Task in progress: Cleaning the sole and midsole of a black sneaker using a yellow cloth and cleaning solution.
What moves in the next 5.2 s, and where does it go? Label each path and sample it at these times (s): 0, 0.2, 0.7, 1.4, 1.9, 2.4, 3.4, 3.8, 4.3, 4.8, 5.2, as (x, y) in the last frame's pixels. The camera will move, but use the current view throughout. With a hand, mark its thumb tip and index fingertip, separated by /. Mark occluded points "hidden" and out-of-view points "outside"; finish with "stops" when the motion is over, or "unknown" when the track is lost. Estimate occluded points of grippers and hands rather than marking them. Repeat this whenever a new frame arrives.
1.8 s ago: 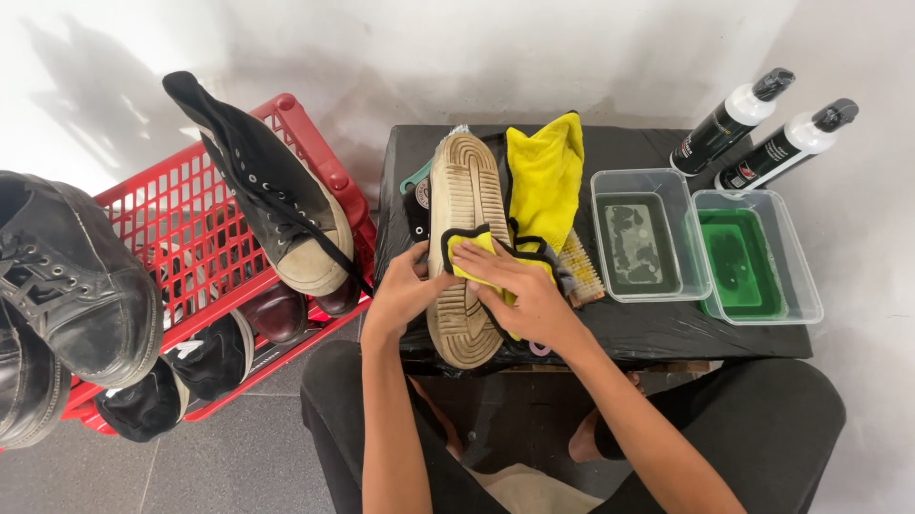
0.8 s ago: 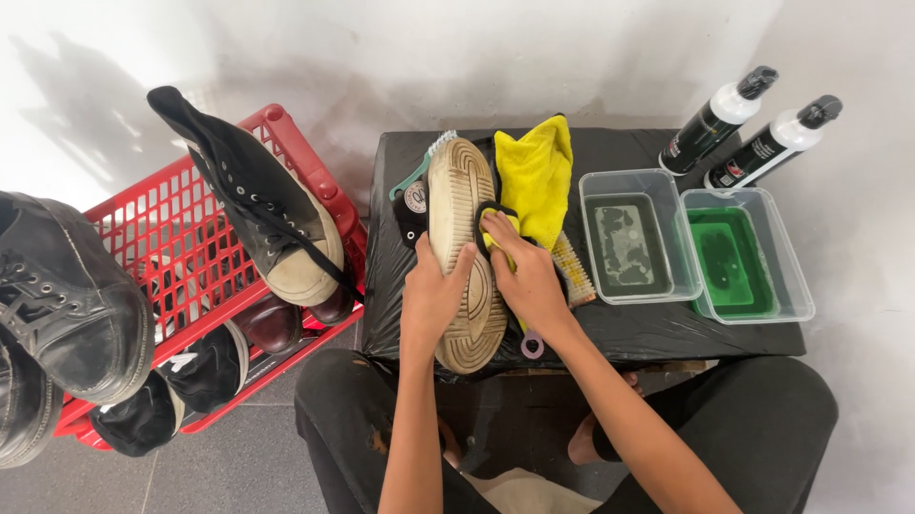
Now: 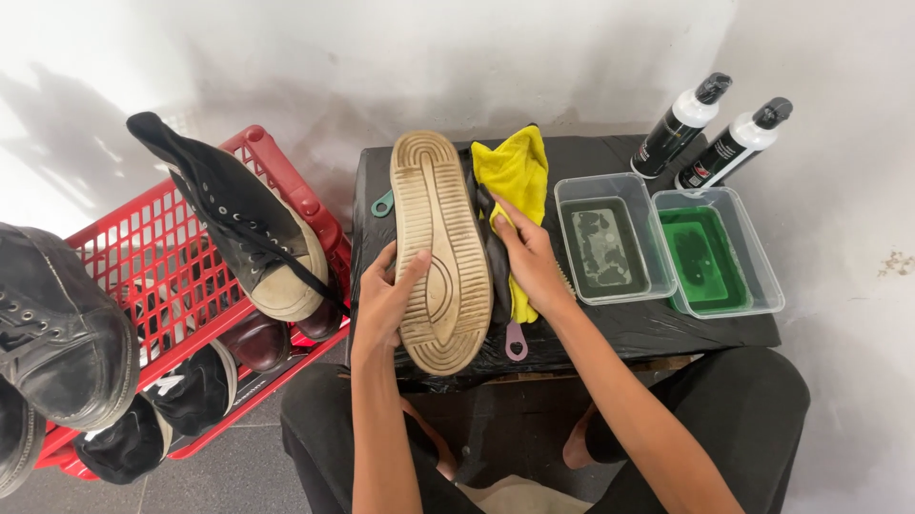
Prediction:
black high-top sneaker with beige sole: (440, 253) (441, 252) (445, 262) (444, 253) (451, 265) (444, 270) stops
small yellow cloth with black trim: (515, 271) (511, 272) (508, 273) (505, 271) (504, 250) (499, 269) (496, 281) (498, 282) (498, 294) (498, 285) (501, 285)
left hand: (430, 250)/(412, 234) (426, 247)/(422, 232) (438, 263)/(431, 242) (446, 242)/(414, 232) (465, 269)/(422, 241) (440, 219)/(427, 197) (442, 219)/(425, 197) (454, 236)/(428, 203) (448, 227)/(425, 198) stops
right hand: (500, 214)/(489, 190) (488, 215)/(476, 185) (477, 219)/(470, 181) (489, 256)/(476, 222) (524, 206)/(515, 174) (457, 254)/(444, 216) (466, 276)/(444, 246) (485, 262)/(463, 227) (484, 279)/(447, 272) (495, 271)/(461, 250) (493, 261)/(464, 257)

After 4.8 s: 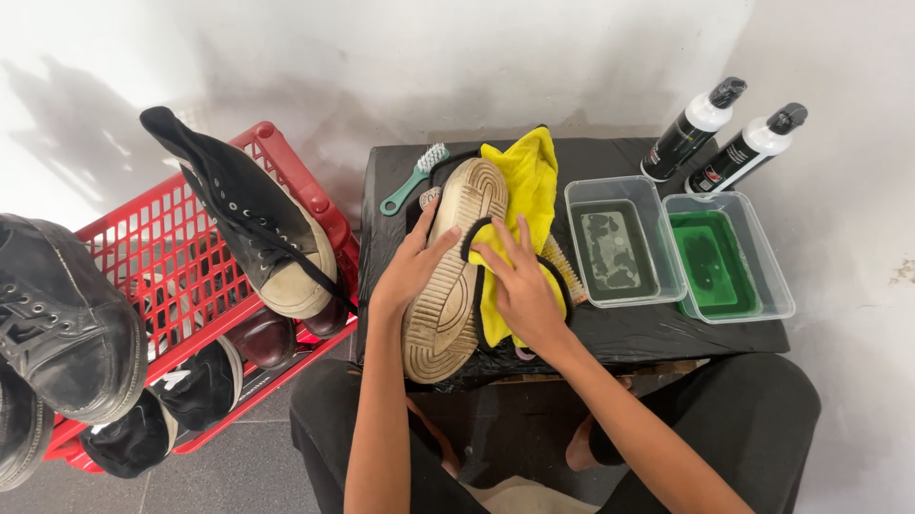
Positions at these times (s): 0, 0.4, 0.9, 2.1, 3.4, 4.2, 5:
small yellow cloth with black trim: (509, 286) (512, 286) (509, 290) (510, 287) (492, 321) (481, 319) (484, 322)
left hand: (462, 225)/(439, 197) (464, 226)/(439, 197) (461, 224)/(436, 196) (462, 225)/(439, 197) (449, 219)/(434, 206) (448, 220)/(435, 214) (449, 219)/(433, 214)
right hand: (506, 271)/(473, 249) (504, 261)/(475, 257) (499, 278)/(462, 280) (480, 292)/(452, 269) (439, 353)/(426, 348) (420, 331)/(421, 324) (420, 333)/(431, 324)

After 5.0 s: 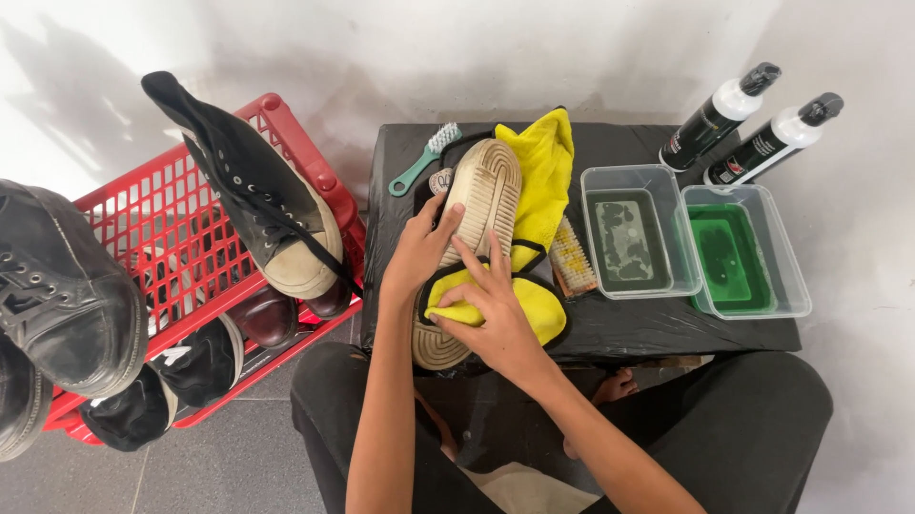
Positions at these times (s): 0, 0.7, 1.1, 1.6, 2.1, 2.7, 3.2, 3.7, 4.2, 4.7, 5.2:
small yellow cloth with black trim: (495, 307) (520, 269) (520, 280) (515, 264) (503, 258) (508, 245) (513, 254) (516, 266) (518, 274) (523, 278) (548, 257)
left hand: (462, 200)/(445, 194) (475, 203)/(444, 196) (472, 203)/(444, 194) (435, 204)/(443, 192) (417, 192)/(443, 188) (433, 194)/(446, 192) (437, 206)/(442, 196) (439, 209)/(444, 197) (439, 207)/(441, 196) (441, 201)/(437, 198) (483, 238)/(433, 223)
right hand: (429, 315)/(440, 307) (487, 217)/(486, 202) (478, 270)/(468, 243) (473, 229)/(461, 198) (459, 212)/(448, 202) (453, 195)/(451, 187) (467, 203)/(459, 195) (451, 260)/(437, 251) (455, 283)/(430, 271) (497, 247)/(469, 252) (585, 215)/(573, 189)

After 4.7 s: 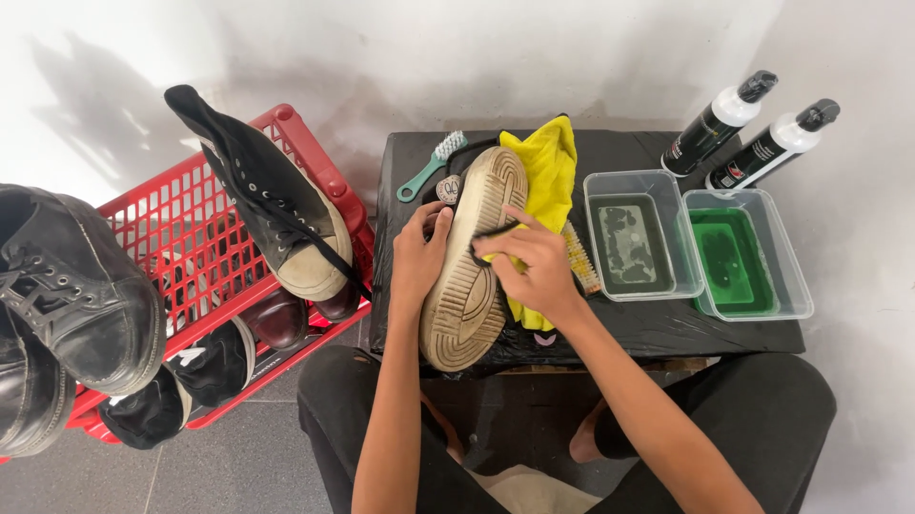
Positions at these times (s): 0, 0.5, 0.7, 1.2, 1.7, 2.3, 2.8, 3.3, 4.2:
black high-top sneaker with beige sole: (469, 257) (469, 256) (465, 240) (505, 175) (483, 252) (473, 252) (470, 249) (469, 231) (471, 241)
small yellow cloth with black trim: (525, 278) (549, 258) (553, 259) (559, 274) (558, 287) (533, 300) (536, 288) (548, 239) (551, 267)
left hand: (445, 205)/(442, 202) (486, 240)/(438, 226) (482, 232)/(452, 220) (474, 218)/(459, 196) (443, 265)/(459, 236) (461, 238)/(491, 246) (370, 238)/(428, 283) (521, 243)/(488, 239) (506, 327)/(515, 300)
right hand: (500, 248)/(473, 254) (584, 217)/(573, 192) (590, 212)/(580, 193) (607, 203)/(585, 178) (521, 273)/(517, 225) (495, 295)/(482, 249) (518, 257)/(516, 234) (552, 201)/(543, 177) (559, 225)/(531, 208)

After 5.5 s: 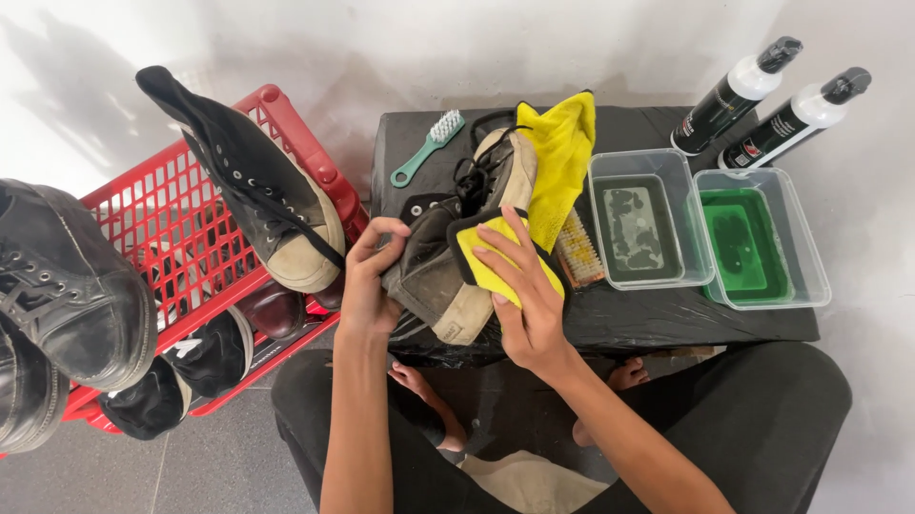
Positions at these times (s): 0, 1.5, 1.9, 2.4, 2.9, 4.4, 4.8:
small yellow cloth with black trim: (503, 260) (477, 253) (477, 239) (476, 283) (483, 265) (498, 267) (507, 280)
left hand: (397, 233)/(401, 230) (440, 250)/(442, 243) (427, 241)/(429, 234) (420, 237)/(429, 239) (421, 233)/(429, 243) (411, 216)/(433, 222) (466, 230)/(437, 201)
right hand: (499, 288)/(473, 251) (450, 279)/(440, 249) (457, 213)/(451, 193) (437, 325)/(417, 282) (456, 265)/(445, 234) (466, 250)/(459, 219) (471, 265)/(471, 228)

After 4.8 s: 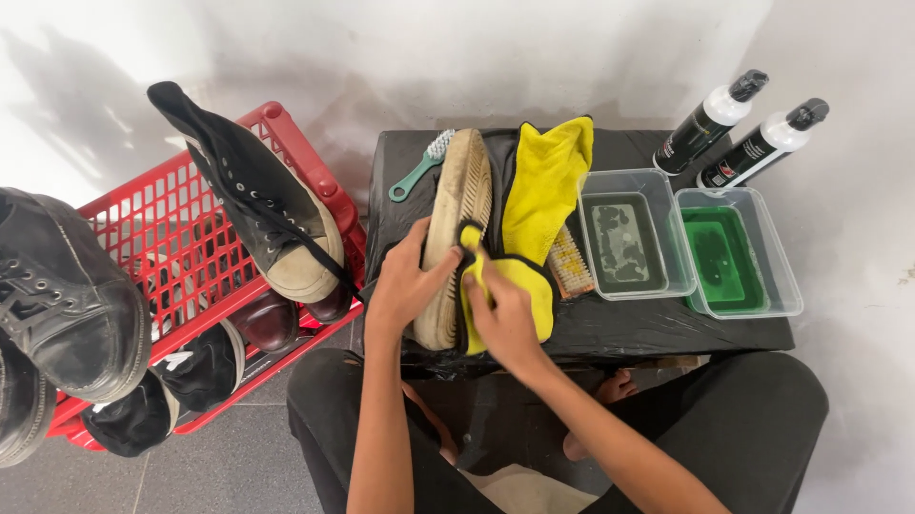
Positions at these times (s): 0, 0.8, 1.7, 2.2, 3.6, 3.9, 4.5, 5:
black high-top sneaker with beige sole: (455, 240) (442, 263) stops
left hand: (467, 243)/(438, 217) (446, 252)/(434, 238) (441, 255)/(427, 228) (428, 253)/(420, 226) stops
right hand: (470, 277)/(470, 242) (469, 263)/(464, 233) (479, 260)/(469, 242) (515, 253)/(504, 232) (494, 254)/(482, 235) (475, 268)/(462, 238) (477, 260)/(469, 240) (467, 251)/(463, 239)

